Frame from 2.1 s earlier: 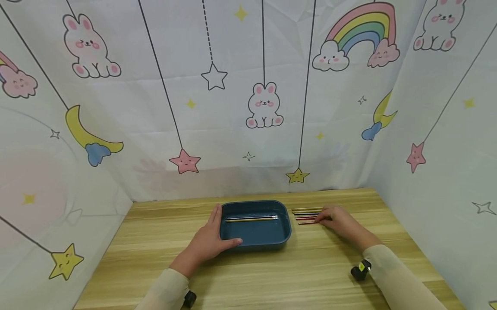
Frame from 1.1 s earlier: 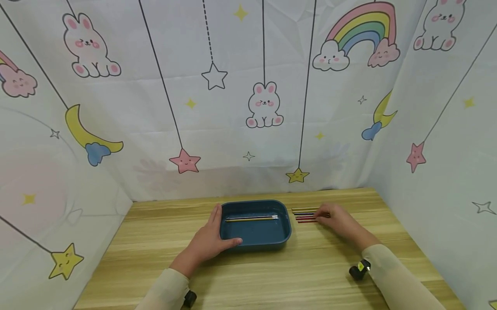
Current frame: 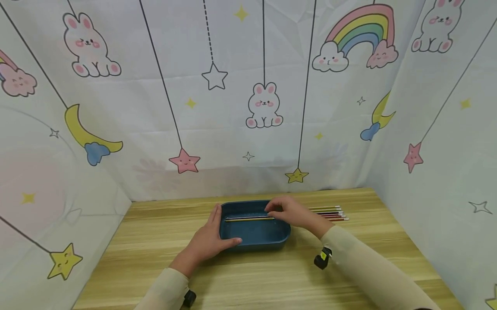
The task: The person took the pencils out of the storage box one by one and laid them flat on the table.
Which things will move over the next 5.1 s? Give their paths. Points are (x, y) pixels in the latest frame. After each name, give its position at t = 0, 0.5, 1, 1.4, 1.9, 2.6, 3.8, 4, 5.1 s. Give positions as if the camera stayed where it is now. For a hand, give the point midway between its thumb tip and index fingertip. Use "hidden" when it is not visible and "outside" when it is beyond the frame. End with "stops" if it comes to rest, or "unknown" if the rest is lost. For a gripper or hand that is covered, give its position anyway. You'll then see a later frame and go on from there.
right hand: (262, 212) (252, 216) (246, 218) (243, 219) (243, 219) (242, 221) (242, 226) (242, 225) (252, 217)

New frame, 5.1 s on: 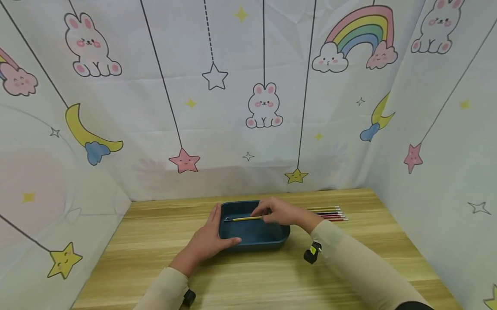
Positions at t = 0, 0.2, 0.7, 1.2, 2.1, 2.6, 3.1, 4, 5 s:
yellow pencil: (257, 218) (262, 217) (275, 216) (291, 213) (317, 214) (322, 217) (321, 220) stops
right hand: (252, 217) (257, 216) (269, 214) (283, 213) (309, 215) (313, 217) stops

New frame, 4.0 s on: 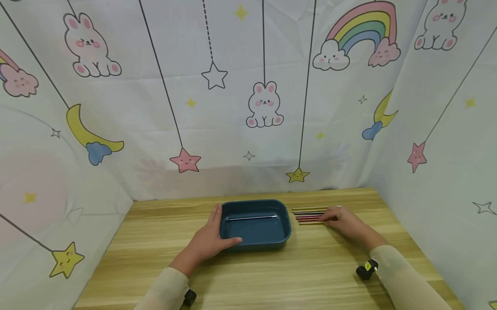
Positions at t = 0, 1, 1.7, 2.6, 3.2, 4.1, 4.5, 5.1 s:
right hand: (314, 220) (314, 219) (301, 212) (258, 211) (246, 215) (240, 220) (240, 224) (240, 226)

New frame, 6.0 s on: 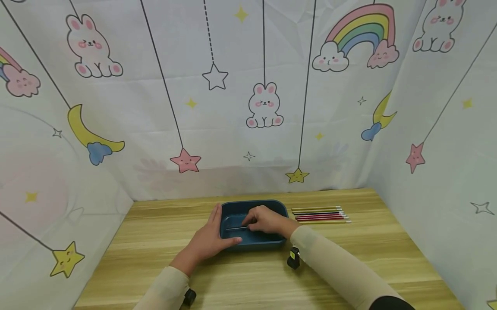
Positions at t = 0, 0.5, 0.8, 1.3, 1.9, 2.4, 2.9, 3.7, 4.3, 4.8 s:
dark blue pencil: (250, 226) (251, 221) (253, 216) (269, 211) (294, 212) (312, 215) (322, 217) (324, 225) stops
right hand: (241, 225) (242, 221) (245, 215) (262, 212) (286, 212) (303, 214) (313, 216) (312, 222) stops

